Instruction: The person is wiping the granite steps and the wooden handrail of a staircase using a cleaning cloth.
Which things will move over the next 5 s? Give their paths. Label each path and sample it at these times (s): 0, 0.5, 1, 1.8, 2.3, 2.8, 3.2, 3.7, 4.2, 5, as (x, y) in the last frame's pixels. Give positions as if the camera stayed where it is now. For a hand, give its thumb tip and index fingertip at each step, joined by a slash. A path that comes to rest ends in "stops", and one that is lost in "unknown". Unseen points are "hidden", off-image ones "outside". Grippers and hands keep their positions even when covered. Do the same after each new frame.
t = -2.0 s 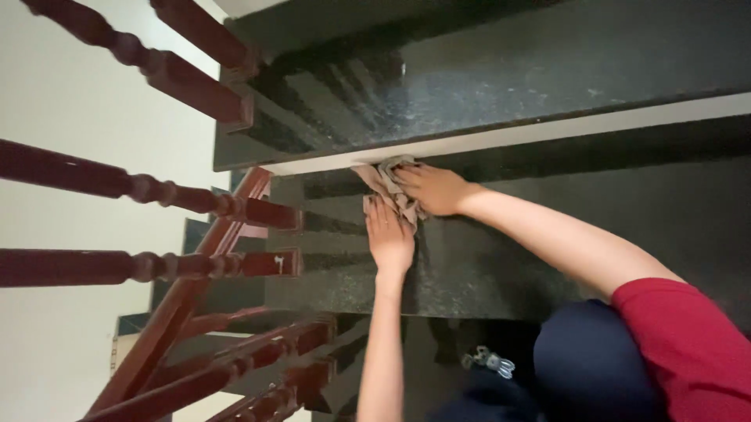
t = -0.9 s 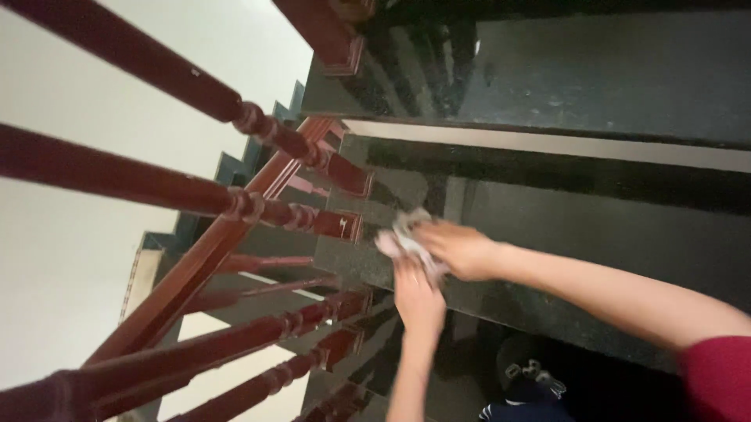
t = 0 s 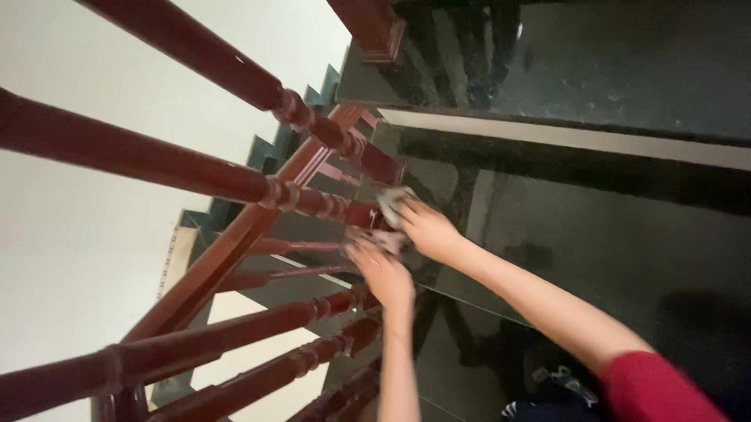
pale pink cleaning cloth: (373, 243) (406, 247) (411, 243) outside (231, 218) (1, 314) hidden hidden hidden outside
grey cleaning cloth: (395, 205) (398, 141) (429, 223) outside (292, 186) outside hidden hidden hidden hidden
left hand: (389, 253)/(360, 237) (422, 266)/(392, 250) (436, 263)/(418, 244) outside (235, 216)/(250, 205) outside/(64, 311) unknown
right hand: (417, 230)/(402, 214) (417, 172)/(398, 145) (446, 262)/(431, 230) (99, 170)/(2, 84) (299, 229)/(289, 198) outside unknown

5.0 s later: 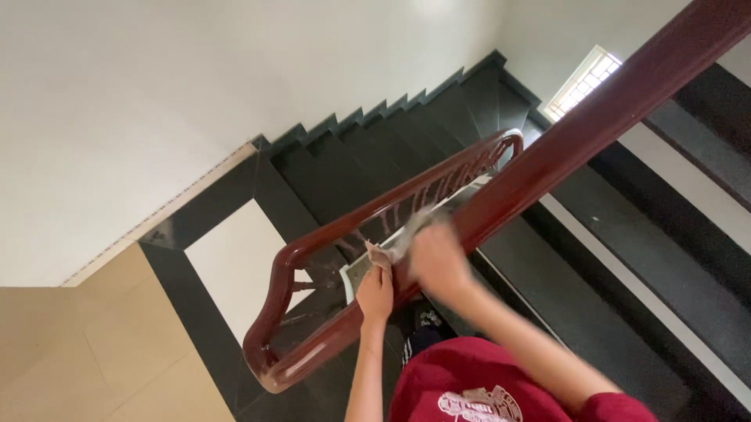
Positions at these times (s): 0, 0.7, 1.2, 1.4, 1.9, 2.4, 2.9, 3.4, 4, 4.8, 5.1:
pale pink cleaning cloth: (378, 257) (414, 256) (477, 218) (449, 234) (584, 139) (587, 93) (548, 148) outside outside outside (591, 92)
grey cleaning cloth: (415, 232) (507, 238) (576, 176) (514, 221) (705, 7) outside (674, 62) outside outside outside (713, 68)
left hand: (385, 268)/(385, 269) (412, 272)/(403, 250) (474, 239)/(461, 212) (467, 267)/(453, 232) (590, 175)/(574, 122) (596, 113)/(578, 91) (569, 142)/(546, 131) outside outside (741, 3)/outside (604, 104)/(584, 95)
right hand: (429, 256)/(432, 244) (486, 240)/(522, 216) (551, 189)/(583, 177) (496, 235)/(522, 220) (672, 33)/(683, 23) (692, 39)/(713, 28) (669, 93)/(679, 73) outside outside outside (696, 80)/(719, 62)

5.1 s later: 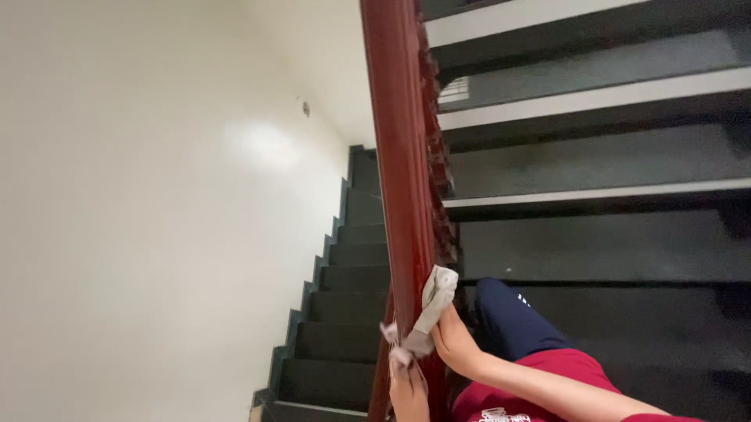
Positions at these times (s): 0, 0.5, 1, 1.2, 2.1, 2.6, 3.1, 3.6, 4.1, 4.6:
pale pink cleaning cloth: (397, 347) (375, 156) (389, 259) (372, 150) (389, 112) (357, 95) (366, 125) outside outside outside
grey cleaning cloth: (434, 302) (393, 60) (381, 165) (351, 17) (349, 33) (378, 49) (408, 92) outside outside outside
left hand: (409, 356)/(397, 345) (389, 167)/(373, 159) (406, 264)/(393, 252) (379, 148)/(378, 148) (381, 114)/(367, 103) (380, 113)/(357, 103) (401, 130)/(365, 118) outside outside outside
right hand: (433, 321)/(434, 295) (395, 95)/(400, 65) (387, 172)/(387, 158) (358, 38)/(356, 15) (346, 50)/(352, 33) (387, 77)/(382, 39) (405, 107)/(413, 80) outside outside outside

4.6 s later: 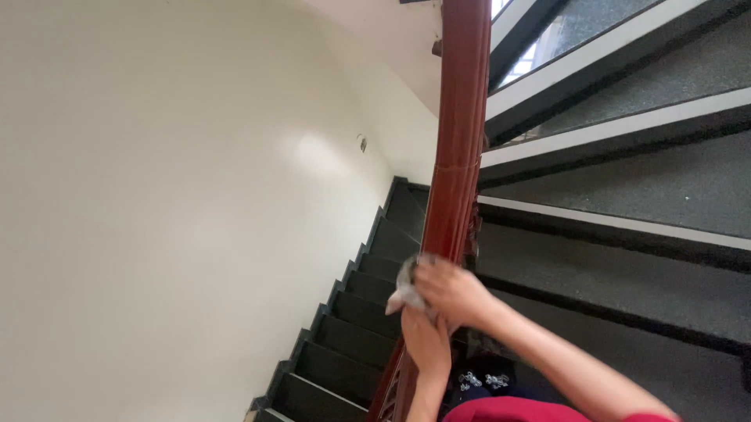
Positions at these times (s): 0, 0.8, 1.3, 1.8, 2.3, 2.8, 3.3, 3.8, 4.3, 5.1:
pale pink cleaning cloth: (399, 304) (432, 279) (432, 295) (455, 129) (453, 155) (426, 178) (430, 99) (460, 77) (456, 155) (458, 127)
grey cleaning cloth: (412, 279) (412, 236) (421, 240) (442, 55) (457, 92) (472, 120) (476, 48) (470, 11) (432, 86) (440, 21)
left hand: (441, 316)/(407, 298) (433, 268)/(433, 262) (432, 284)/(417, 264) (472, 141)/(435, 113) (485, 164)/(443, 136) (478, 192)/(450, 172) (490, 113)/(438, 98) (491, 73)/(460, 60) (471, 146)/(430, 125) (466, 122)/(439, 107)
right hand: (434, 302)/(414, 275) (417, 239)/(427, 232) (433, 249)/(428, 236) (455, 73)/(445, 52) (464, 110)/(456, 87) (463, 145)/(484, 103) (469, 60)/(485, 42) (463, 42)/outside (446, 94)/(436, 77) (460, 30)/(450, 17)

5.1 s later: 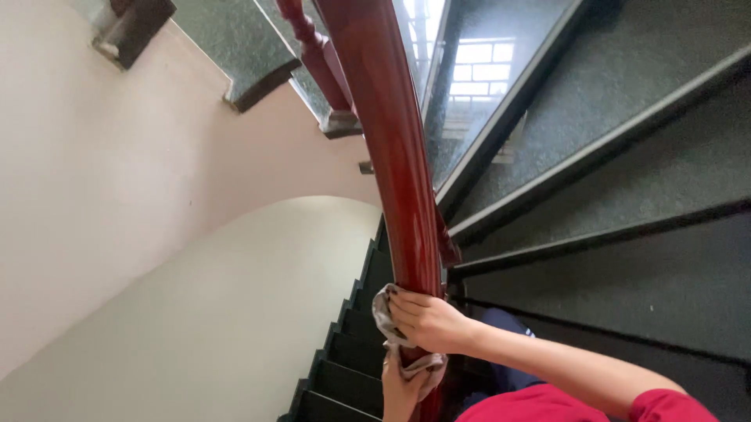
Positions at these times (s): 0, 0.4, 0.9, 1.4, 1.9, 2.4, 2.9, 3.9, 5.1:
pale pink cleaning cloth: (420, 367) (377, 180) (393, 231) (363, 173) (360, 131) (380, 222) (312, 15) outside outside
grey cleaning cloth: (391, 313) (354, 70) (430, 205) (424, 129) (395, 36) (429, 192) outside outside outside
left hand: (428, 365)/(403, 333) (393, 187)/(383, 166) (407, 228)/(395, 217) (396, 175)/(373, 167) (359, 126)/(351, 109) (397, 221)/(389, 209) (342, 12)/outside outside outside
right hand: (410, 326)/(400, 307) (377, 102)/(354, 83) (430, 230)/(420, 206) (428, 149)/(424, 114) (400, 85)/(398, 26) (428, 212)/(427, 168) outside outside outside

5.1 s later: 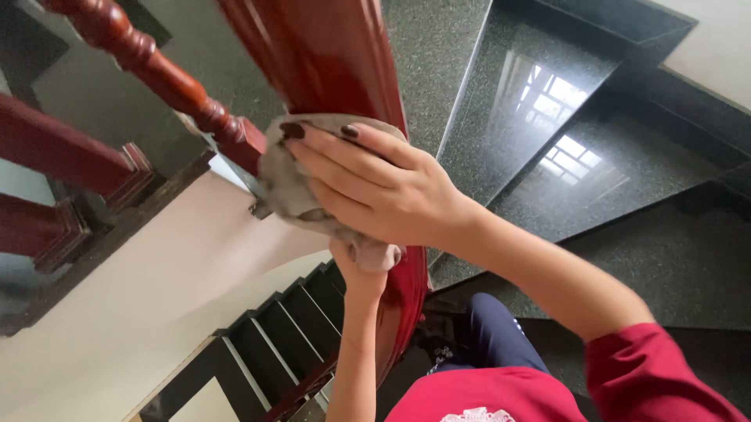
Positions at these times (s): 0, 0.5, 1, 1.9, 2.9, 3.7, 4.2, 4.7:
pale pink cleaning cloth: (370, 252) (367, 269) (277, 204) (355, 230) hidden hidden hidden hidden
grey cleaning cloth: (315, 170) (413, 254) (410, 78) (442, 88) hidden hidden hidden hidden
left hand: (390, 229)/(380, 223) (402, 251)/(387, 239) (345, 200)/(343, 189) (344, 177)/(325, 189) unknown
right hand: (339, 193)/(323, 185) (416, 267)/(406, 244) (408, 128)/(388, 42) (422, 134)/(392, 38) unknown

